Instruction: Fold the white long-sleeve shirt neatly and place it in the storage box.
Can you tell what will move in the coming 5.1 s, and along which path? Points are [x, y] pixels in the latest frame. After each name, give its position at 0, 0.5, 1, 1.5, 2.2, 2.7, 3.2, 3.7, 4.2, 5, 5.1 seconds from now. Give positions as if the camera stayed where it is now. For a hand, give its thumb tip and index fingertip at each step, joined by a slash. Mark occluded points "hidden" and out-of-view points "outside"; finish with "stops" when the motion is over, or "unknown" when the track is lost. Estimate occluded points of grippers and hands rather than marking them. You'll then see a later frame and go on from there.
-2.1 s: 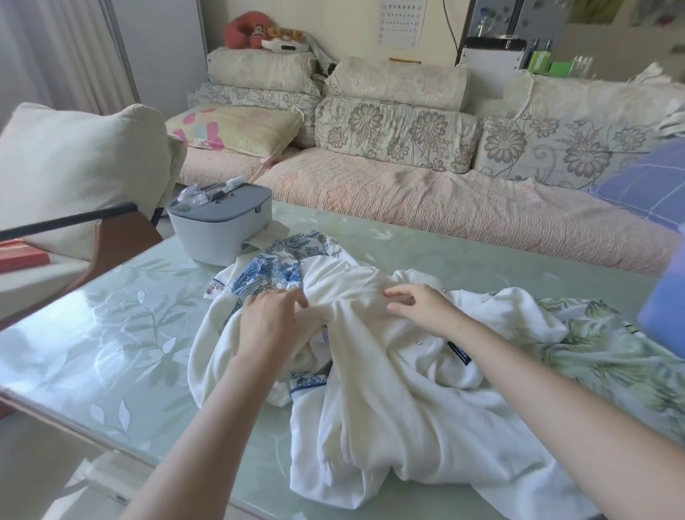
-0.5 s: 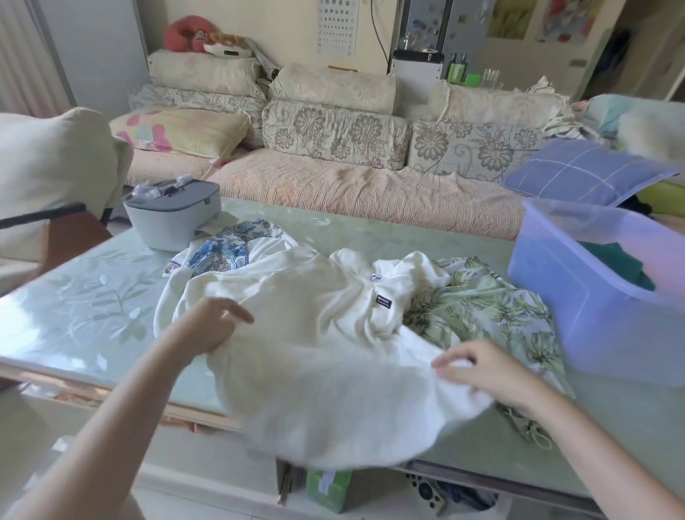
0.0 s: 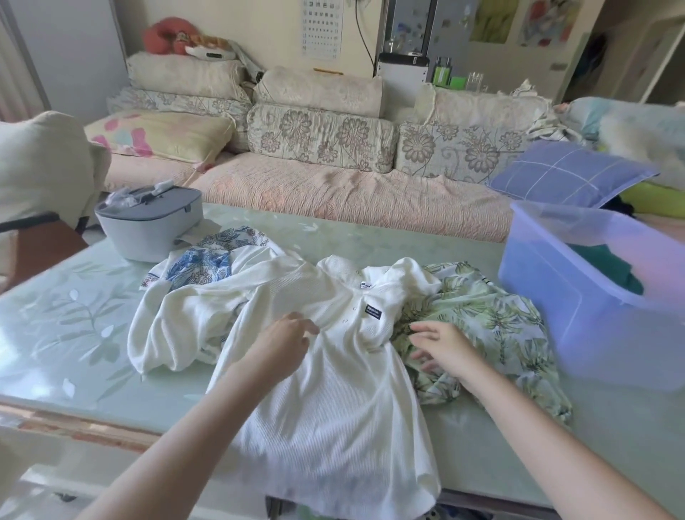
white long-sleeve hooded shirt: [326, 370] [320, 345] [323, 348] [352, 350] [362, 356] [362, 368] [365, 367] [362, 371] [376, 368] [375, 375] [375, 375]
left hand: [302, 335]/[319, 328] [380, 295]/[373, 296] [353, 267]/[358, 272] [365, 261]/[361, 261] [351, 301]/[334, 291] [374, 325]/[361, 305] [361, 312]/[353, 287] [440, 369]/[426, 333] [373, 346]/[370, 321] [373, 360]/[363, 343] [347, 379]/[349, 356]
right hand: [412, 342]/[409, 326] [412, 330]/[399, 306] [371, 304]/[364, 297] [408, 252]/[413, 261] [470, 260]/[468, 269] [443, 329]/[431, 312] [451, 323]/[474, 315] [462, 371]/[454, 353] [501, 293]/[494, 291] [499, 298]/[498, 295] [519, 287]/[523, 286]

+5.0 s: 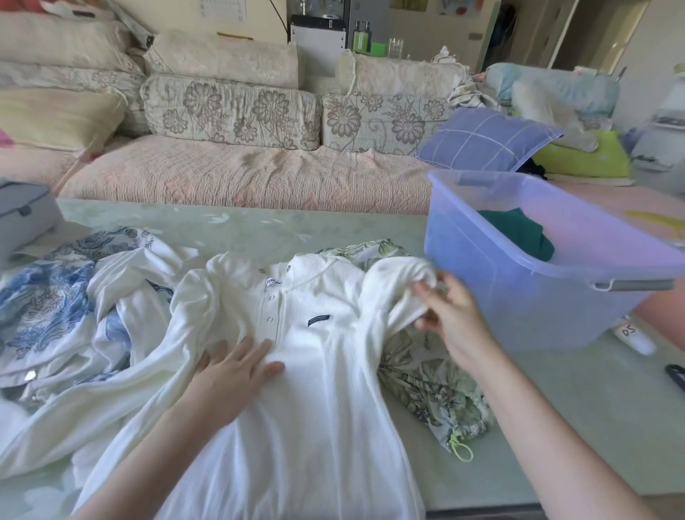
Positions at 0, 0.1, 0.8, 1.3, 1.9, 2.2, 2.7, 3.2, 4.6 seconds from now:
white long-sleeve hooded shirt: [278, 395] [278, 395] [272, 395] [271, 395] [267, 391] [269, 389] [281, 379] [294, 384] [287, 403]
left hand: [279, 374]/[273, 351] [252, 401]/[257, 370] [315, 368]/[316, 324] [332, 395]/[336, 342] [389, 381]/[382, 334] [380, 348]/[392, 334] [354, 358]/[342, 313] [362, 316]/[355, 283] [284, 406]/[295, 393]
right hand: [411, 282]/[411, 279] [431, 267]/[435, 266] [373, 325]/[368, 326] [431, 326]/[442, 331] [370, 270]/[384, 291] [382, 263]/[383, 265] [391, 300]/[421, 298] [426, 290]/[438, 289] [390, 390]/[402, 368]

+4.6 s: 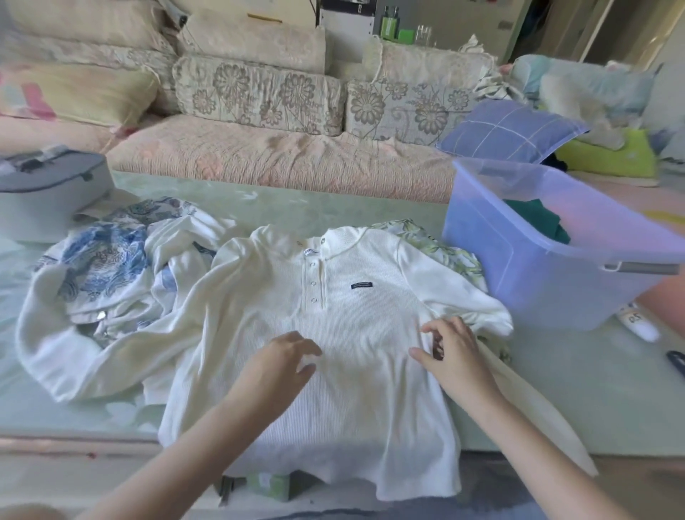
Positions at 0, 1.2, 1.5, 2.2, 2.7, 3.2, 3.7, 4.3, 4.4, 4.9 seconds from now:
white long-sleeve hooded shirt: [318, 354] [309, 368] [308, 368] [312, 368] [309, 362] [302, 355] [285, 350] [274, 346] [268, 345] [268, 343]
left hand: [317, 353]/[326, 345] [138, 383]/[151, 371] [179, 409]/[169, 375] [248, 379]/[228, 337] [183, 310]/[189, 301] [187, 299]/[168, 309] [137, 269]/[141, 260] [151, 283]/[160, 274] [127, 275]/[130, 271] [103, 264]/[111, 238]
right hand: [409, 350]/[420, 333] [458, 393]/[448, 394] [440, 434]/[439, 395] [387, 409]/[389, 359] [323, 324]/[315, 318] [238, 255]/[220, 244] [218, 220]/[210, 225] [204, 246]/[205, 240] [202, 232]/[203, 227] [209, 242]/[202, 233]

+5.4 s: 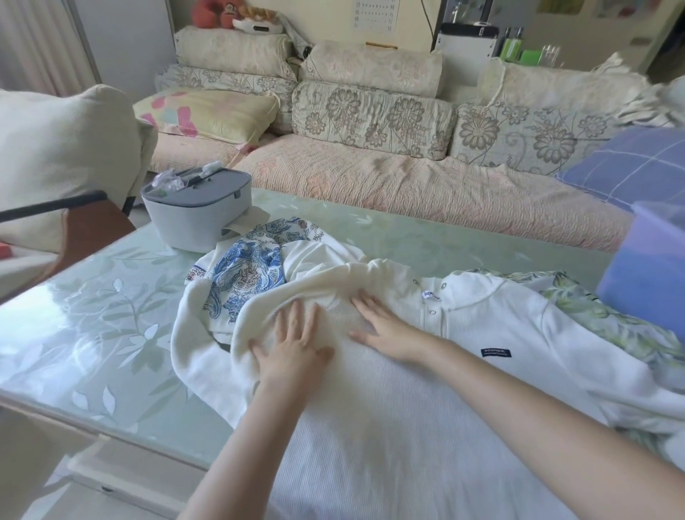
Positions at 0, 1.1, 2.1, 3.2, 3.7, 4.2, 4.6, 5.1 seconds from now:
white long-sleeve hooded shirt: [423, 405] [445, 349] [447, 330] [467, 350] [465, 382] [466, 386] [466, 384] [455, 367]
left hand: [330, 342]/[313, 301] [421, 279]/[410, 256] [417, 259]/[402, 252] [402, 288]/[397, 293] [415, 326]/[417, 339] [427, 335]/[401, 331] [416, 332]/[410, 328] [399, 283]/[380, 258]
right hand: [350, 329]/[355, 294] [483, 292]/[493, 272] [462, 238]/[462, 239] [485, 427]/[470, 422] [518, 362]/[525, 379] [531, 403]/[533, 402] [508, 417]/[505, 399] [514, 298]/[533, 292]

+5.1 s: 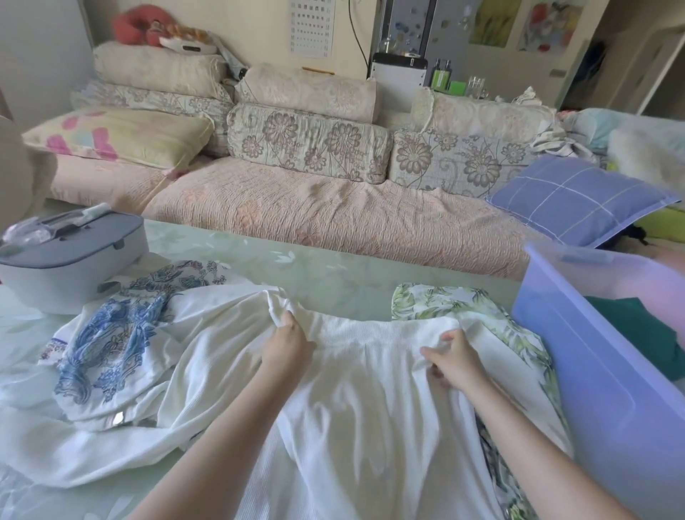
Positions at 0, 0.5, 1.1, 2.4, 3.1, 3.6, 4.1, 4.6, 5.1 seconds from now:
white long-sleeve hooded shirt: [359, 434] [355, 399] [344, 422] [357, 445] stops
left hand: [301, 340]/[283, 313] [294, 290]/[304, 281] [314, 362]/[327, 354] [322, 415]/[323, 420] [354, 418]/[366, 428] [357, 420]/[368, 435] [347, 418]/[358, 436] [337, 407]/[347, 423] [329, 427]/[314, 427]
right hand: [420, 350]/[439, 342] [422, 320]/[424, 305] [366, 387]/[370, 360] [413, 469]/[399, 446] [359, 452]/[369, 471] [361, 452]/[365, 454] [386, 439]/[381, 447] [391, 436]/[387, 452] [392, 468]/[392, 483]

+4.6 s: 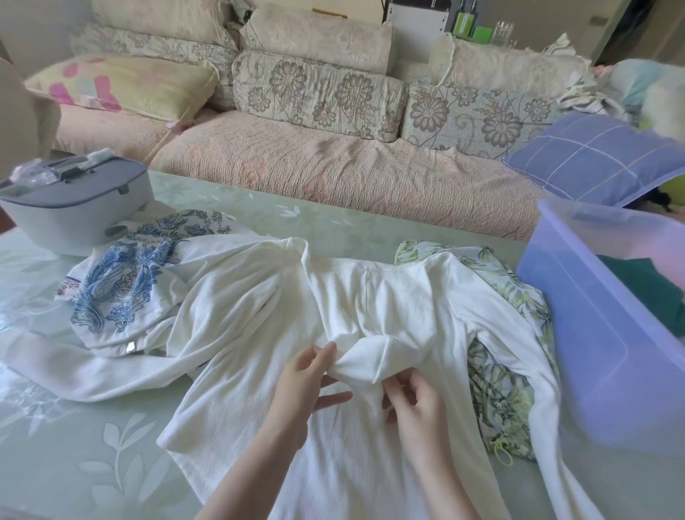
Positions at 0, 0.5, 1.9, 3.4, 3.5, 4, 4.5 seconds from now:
white long-sleeve hooded shirt: [353, 381] [353, 380] [353, 382] [352, 364] [353, 363] [354, 354] [351, 363]
left hand: [334, 344]/[343, 359] [326, 362]/[312, 361] [312, 379]/[334, 361] [311, 261]/[315, 249] [298, 243]/[306, 232] [364, 297]/[352, 265] [361, 362]/[366, 322]
right hand: [385, 371]/[380, 385] [384, 399]/[383, 412] [388, 393]/[405, 370] [419, 277]/[416, 259] [427, 276]/[416, 262] [367, 308]/[386, 277] [359, 366]/[374, 315]

